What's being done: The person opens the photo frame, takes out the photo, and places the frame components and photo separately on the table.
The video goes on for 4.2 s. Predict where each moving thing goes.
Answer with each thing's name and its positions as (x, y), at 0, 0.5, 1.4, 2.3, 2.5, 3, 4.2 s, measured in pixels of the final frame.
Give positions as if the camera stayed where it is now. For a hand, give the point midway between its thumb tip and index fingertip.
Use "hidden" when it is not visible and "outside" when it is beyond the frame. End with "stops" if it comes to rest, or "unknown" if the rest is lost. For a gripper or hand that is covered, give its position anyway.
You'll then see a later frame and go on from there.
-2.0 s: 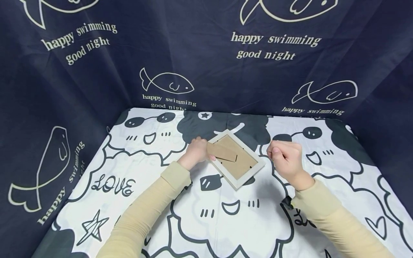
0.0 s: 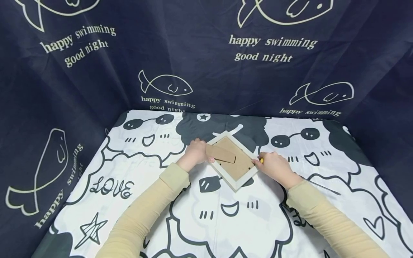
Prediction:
yellow and black screwdriver: (264, 161) (264, 161) (263, 159) (263, 162) (262, 164) (257, 167) (252, 170)
left hand: (213, 154) (212, 154) (213, 152) (215, 146) (214, 145) (215, 142) (219, 138)
right hand: (261, 162) (261, 163) (262, 162) (262, 166) (261, 168) (258, 172) (252, 177)

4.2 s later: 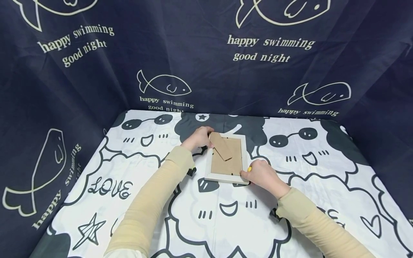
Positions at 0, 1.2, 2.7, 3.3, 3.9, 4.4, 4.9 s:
yellow and black screwdriver: (250, 169) (255, 142) (247, 136) (247, 136) (249, 138) (254, 141) (260, 143)
left hand: (217, 138) (209, 158) (213, 175) (213, 176) (211, 172) (209, 170) (207, 166)
right hand: (251, 177) (253, 145) (246, 137) (247, 137) (250, 138) (255, 142) (259, 146)

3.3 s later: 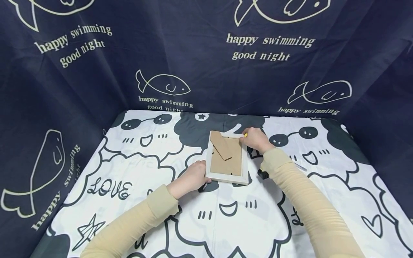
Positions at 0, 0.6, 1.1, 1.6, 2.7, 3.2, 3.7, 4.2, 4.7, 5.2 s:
yellow and black screwdriver: (247, 135) (249, 137) (253, 141) (259, 143) (262, 151) (262, 151) (263, 148) (263, 148) (263, 149) (267, 134)
left hand: (213, 176) (211, 173) (208, 171) (207, 166) (202, 155) (204, 153) (205, 157) (207, 159) (208, 159) (209, 157)
right hand: (247, 136) (250, 138) (255, 142) (259, 146) (260, 155) (261, 156) (261, 154) (261, 154) (261, 154) (261, 136)

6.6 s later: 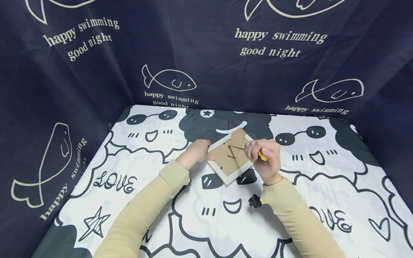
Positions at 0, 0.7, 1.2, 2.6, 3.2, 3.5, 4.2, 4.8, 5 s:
yellow and black screwdriver: (257, 153) (256, 152) (257, 152) (250, 142) (242, 127) (244, 118) (227, 104) stops
right hand: (264, 154) (264, 153) (264, 151) (257, 140) (248, 121) (249, 109) (231, 92) (229, 90) (232, 92)

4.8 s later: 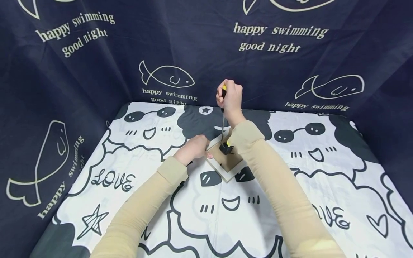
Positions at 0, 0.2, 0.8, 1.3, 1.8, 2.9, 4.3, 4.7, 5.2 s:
yellow and black screwdriver: (224, 100) (226, 101) (245, 111) (262, 130) (263, 139) (292, 140) (266, 142) stops
right hand: (227, 87) (231, 89) (251, 102) (272, 124) (278, 137) (283, 140) (263, 142) stops

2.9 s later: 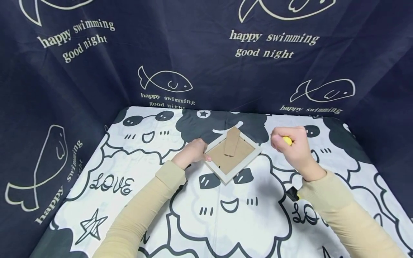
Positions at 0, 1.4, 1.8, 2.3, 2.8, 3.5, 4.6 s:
yellow and black screwdriver: (286, 141) (263, 144) (262, 144) (263, 144) (262, 144) (264, 147) (260, 153)
left hand: (211, 158) (212, 157) (211, 154) (212, 156) (211, 156) (209, 146) (210, 139)
right hand: (278, 141) (260, 144) (260, 146) (261, 145) (261, 147) (264, 149) (262, 160)

